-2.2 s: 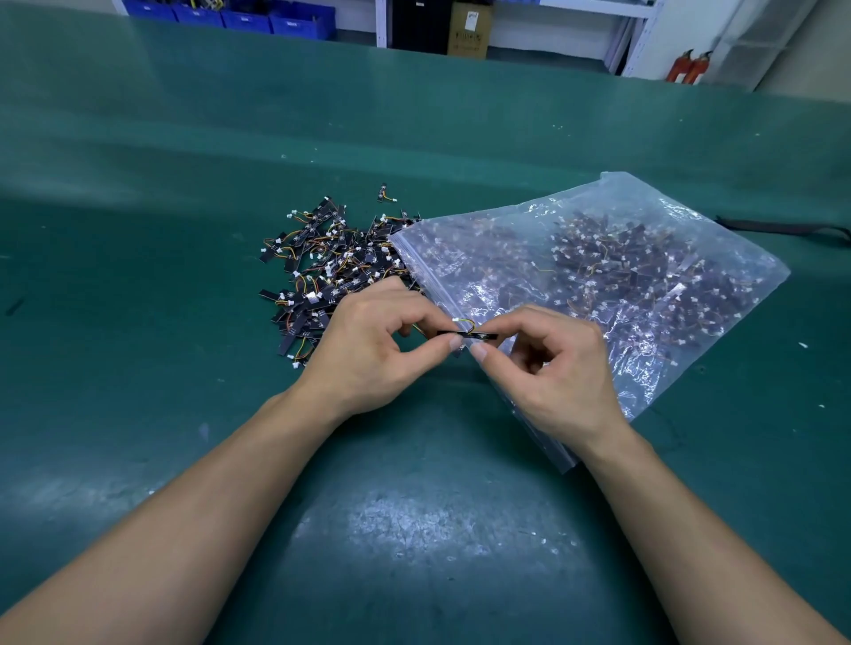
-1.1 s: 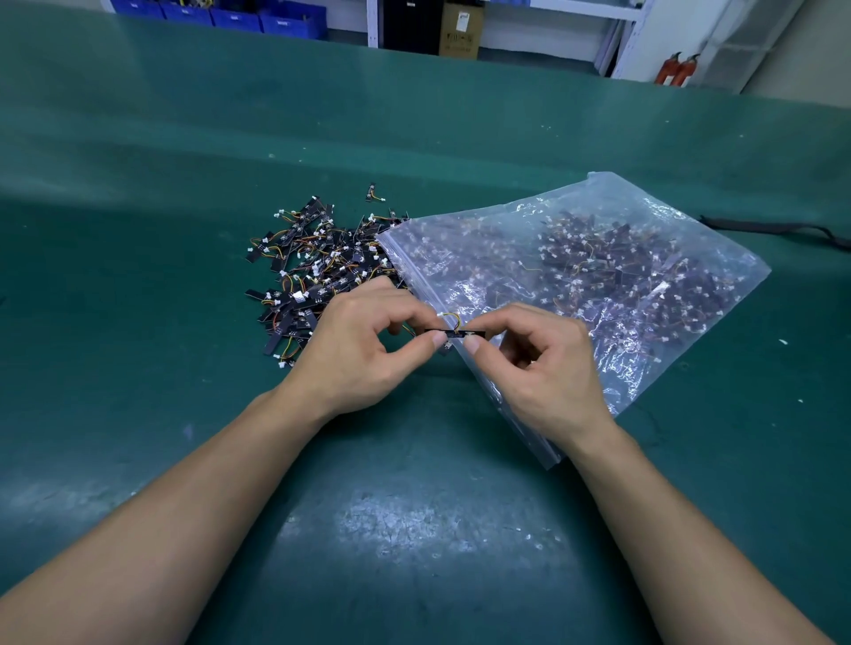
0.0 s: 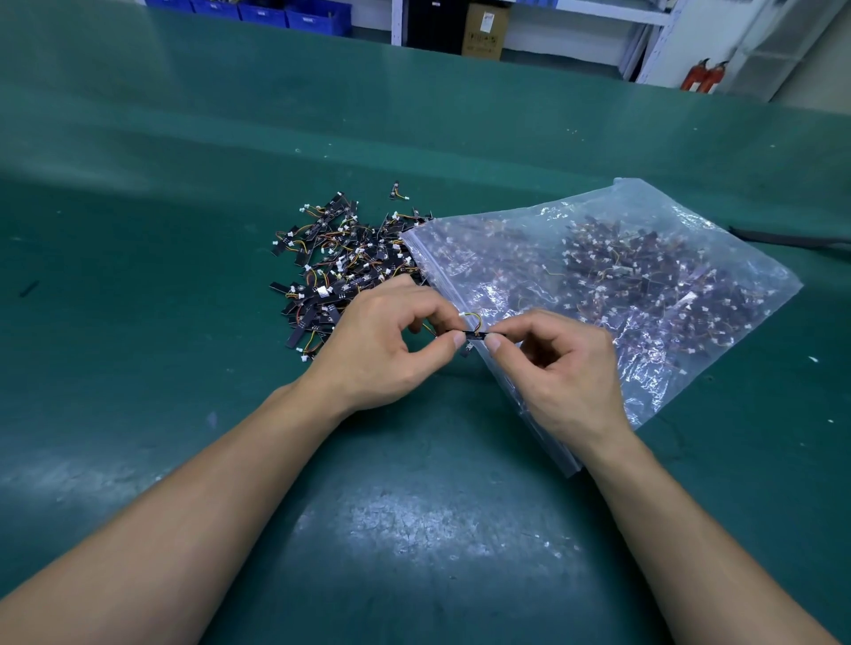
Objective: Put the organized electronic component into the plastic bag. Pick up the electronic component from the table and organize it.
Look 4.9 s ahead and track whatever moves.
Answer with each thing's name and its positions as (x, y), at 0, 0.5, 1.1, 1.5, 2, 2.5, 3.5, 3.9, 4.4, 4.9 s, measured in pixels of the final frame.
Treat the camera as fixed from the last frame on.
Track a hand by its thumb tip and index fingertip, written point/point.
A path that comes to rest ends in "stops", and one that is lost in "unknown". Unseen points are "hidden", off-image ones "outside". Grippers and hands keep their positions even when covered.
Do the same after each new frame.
clear plastic zip bag of components: (610, 291) (610, 291) (610, 291) (610, 291) (610, 291) (610, 291) (624, 288) (635, 283) (623, 289) (610, 290)
small black wired component: (476, 335) (478, 337) (477, 335) (476, 337) (474, 336) (475, 338) (502, 318) hidden hidden hidden
left hand: (457, 334)/(460, 337) (464, 333)/(465, 343) (463, 333)/(467, 344) (459, 332)/(460, 347) (457, 330)/(458, 338) (465, 335)/(466, 342) (489, 313)/(480, 317) (536, 287)/(543, 295) (465, 302)/(447, 308) (408, 305)/(402, 311)
right hand: (490, 337)/(487, 339) (500, 333)/(488, 342) (485, 334)/(487, 343) (491, 337)/(485, 348) (483, 336)/(484, 342) (484, 340)/(484, 348) (549, 313)/(539, 289) (565, 303)/(561, 274) (532, 324)/(524, 304) (495, 346)/(491, 349)

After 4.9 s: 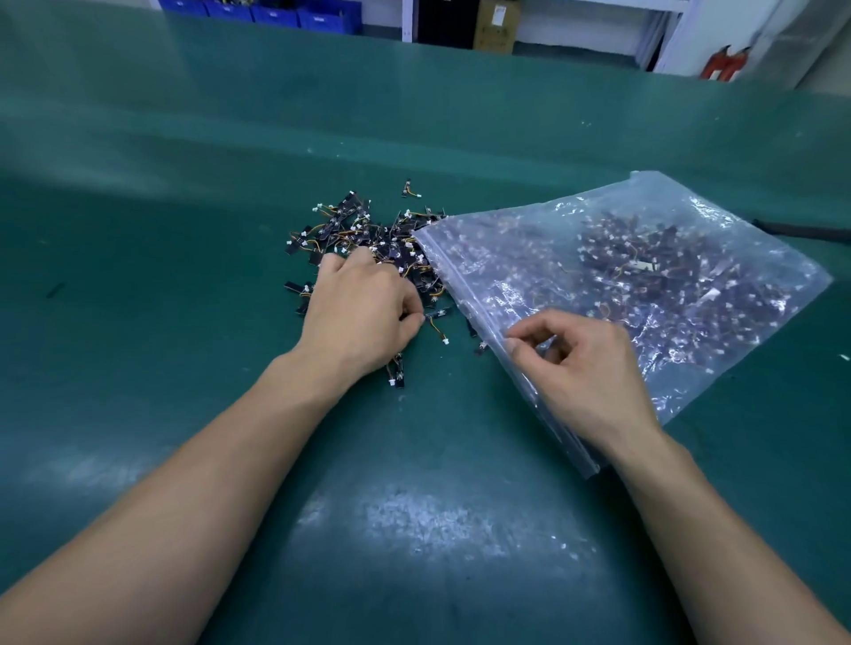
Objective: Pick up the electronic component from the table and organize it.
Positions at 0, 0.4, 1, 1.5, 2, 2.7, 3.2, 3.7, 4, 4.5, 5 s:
small black wired component: (428, 317) (476, 325) (491, 327) (493, 330) (491, 325) (492, 322) (493, 324) stops
left hand: (423, 303)/(417, 310) (461, 324)/(453, 329) (471, 322)/(467, 328) (476, 327)/(471, 334) (472, 319)/(469, 320) (476, 323)/(471, 317) (472, 320)/(470, 318) (475, 320)/(471, 324) (475, 322)/(470, 322) (480, 333)/(475, 325) (478, 336)/(474, 327)
right hand: (511, 344)/(507, 347) (497, 342)/(496, 317) (505, 332)/(500, 338) (502, 338)/(501, 343) (500, 334)/(500, 335) (506, 328)/(503, 329) (503, 330)/(501, 328) (500, 336)/(501, 327) (502, 330)/(500, 328) stops

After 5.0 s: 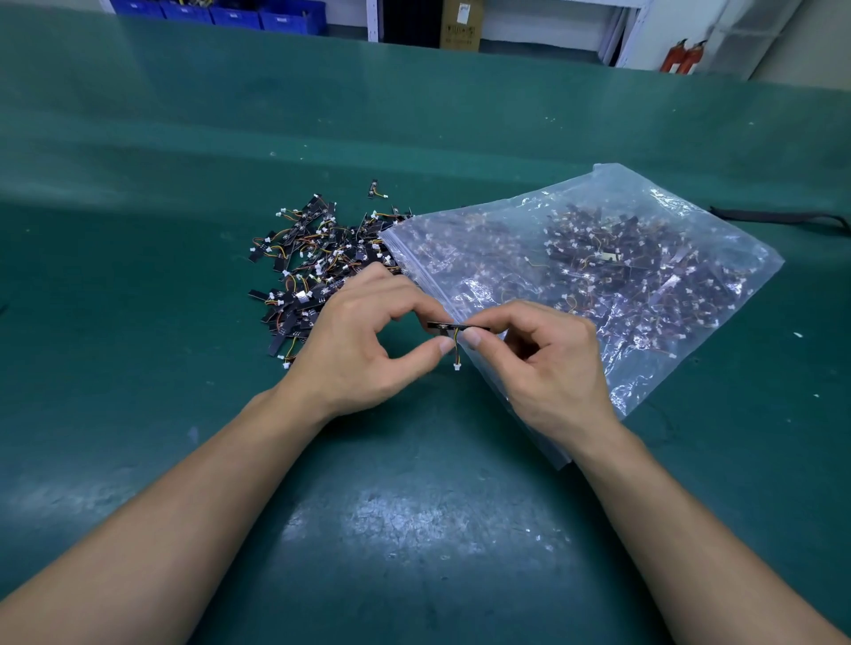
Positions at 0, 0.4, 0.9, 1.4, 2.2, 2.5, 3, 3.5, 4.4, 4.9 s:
clear plastic zip bag of components: (590, 278) (590, 278) (590, 278) (590, 278) (590, 278) (590, 278) (590, 278) (590, 278) (590, 278) (606, 272)
small black wired component: (456, 327) (457, 324) (457, 325) (455, 331) (459, 322) (458, 320) (459, 326) (458, 325) (453, 319) (507, 312)
left hand: (445, 335)/(440, 326) (437, 322)/(432, 326) (433, 322)/(428, 330) (438, 329)/(433, 334) (442, 319)/(437, 321) (443, 318)/(439, 317) (446, 323)/(439, 322) (442, 324)/(437, 321) (431, 317)/(426, 325) (498, 302)/(493, 306)
right hand: (468, 330)/(467, 332) (468, 331)/(467, 330) (469, 332)/(467, 329) (472, 330)/(466, 336) (470, 326)/(471, 325) (462, 336)/(471, 323) (465, 332)/(466, 330) (467, 329)/(467, 333) (484, 355)/(482, 312) (546, 303)/(538, 273)

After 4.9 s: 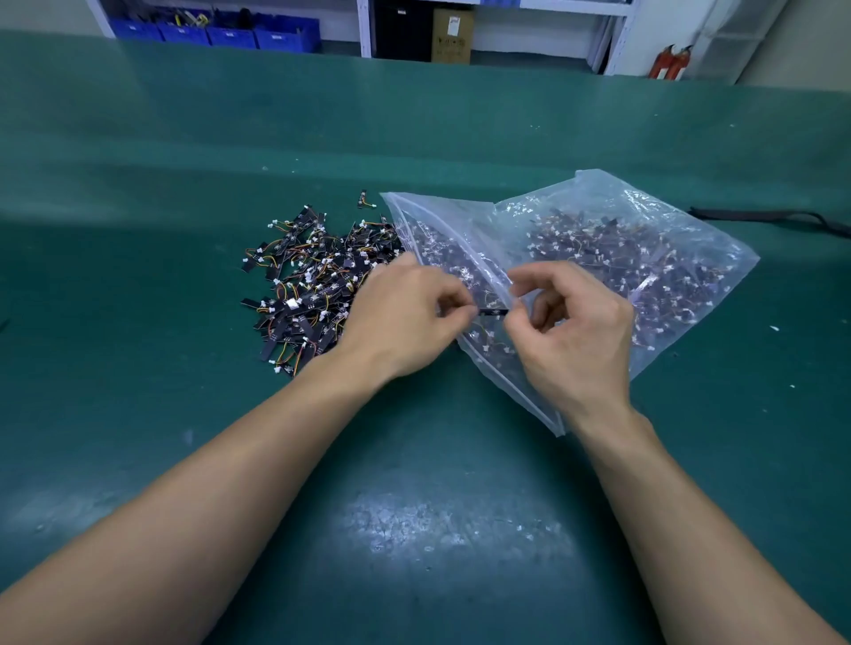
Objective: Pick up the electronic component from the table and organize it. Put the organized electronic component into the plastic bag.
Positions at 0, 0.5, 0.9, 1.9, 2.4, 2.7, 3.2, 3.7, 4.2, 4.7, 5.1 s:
small black wired component: hidden hidden hidden hidden (379, 277) (410, 305) (425, 320) (434, 325) stops
left hand: (477, 304)/(473, 308) (473, 288)/(476, 270) (429, 317)/(413, 320) (345, 259)/(341, 276) (360, 259)/(353, 278) (395, 280)/(396, 296) (411, 298)/(413, 309) (421, 314)/(423, 326) (425, 323)/(427, 330) stops
right hand: (521, 303)/(512, 274) (520, 301)/(511, 273) (480, 333)/(469, 312) (459, 338)/(450, 328) (464, 335)/(450, 324) (444, 335)/(443, 318) (439, 338)/(440, 337) (442, 331)/(443, 336) (447, 334)/(445, 345) (449, 332)/(446, 342) (450, 330)/(449, 338)

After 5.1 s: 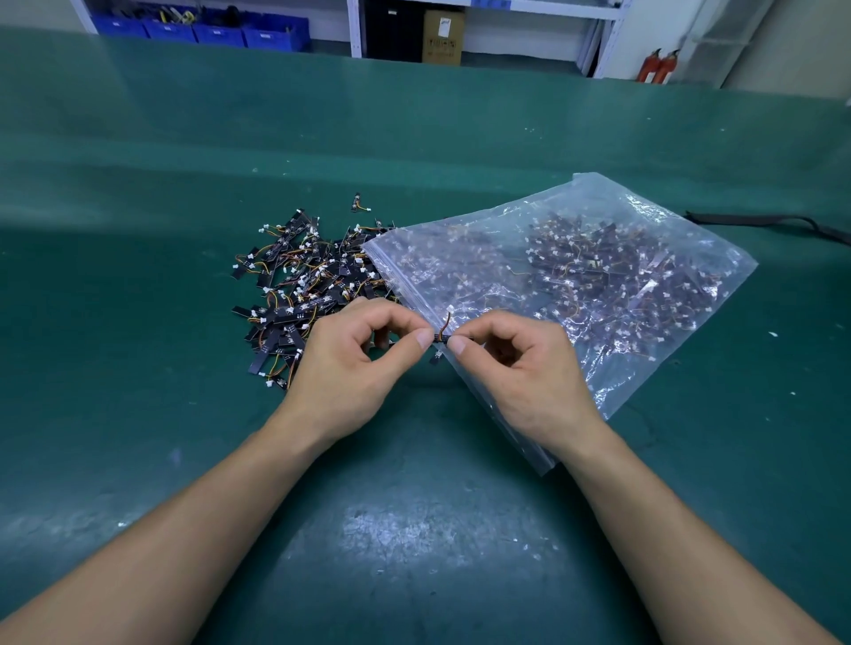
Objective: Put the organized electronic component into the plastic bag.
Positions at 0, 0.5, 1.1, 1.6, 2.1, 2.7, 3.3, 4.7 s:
left hand: (428, 334)/(435, 338) (426, 334)/(429, 339) (424, 342)/(430, 346) (425, 339)/(429, 337) (426, 339)/(430, 339) (427, 338)/(431, 337) (427, 340)/(430, 342) (422, 340)/(420, 350)

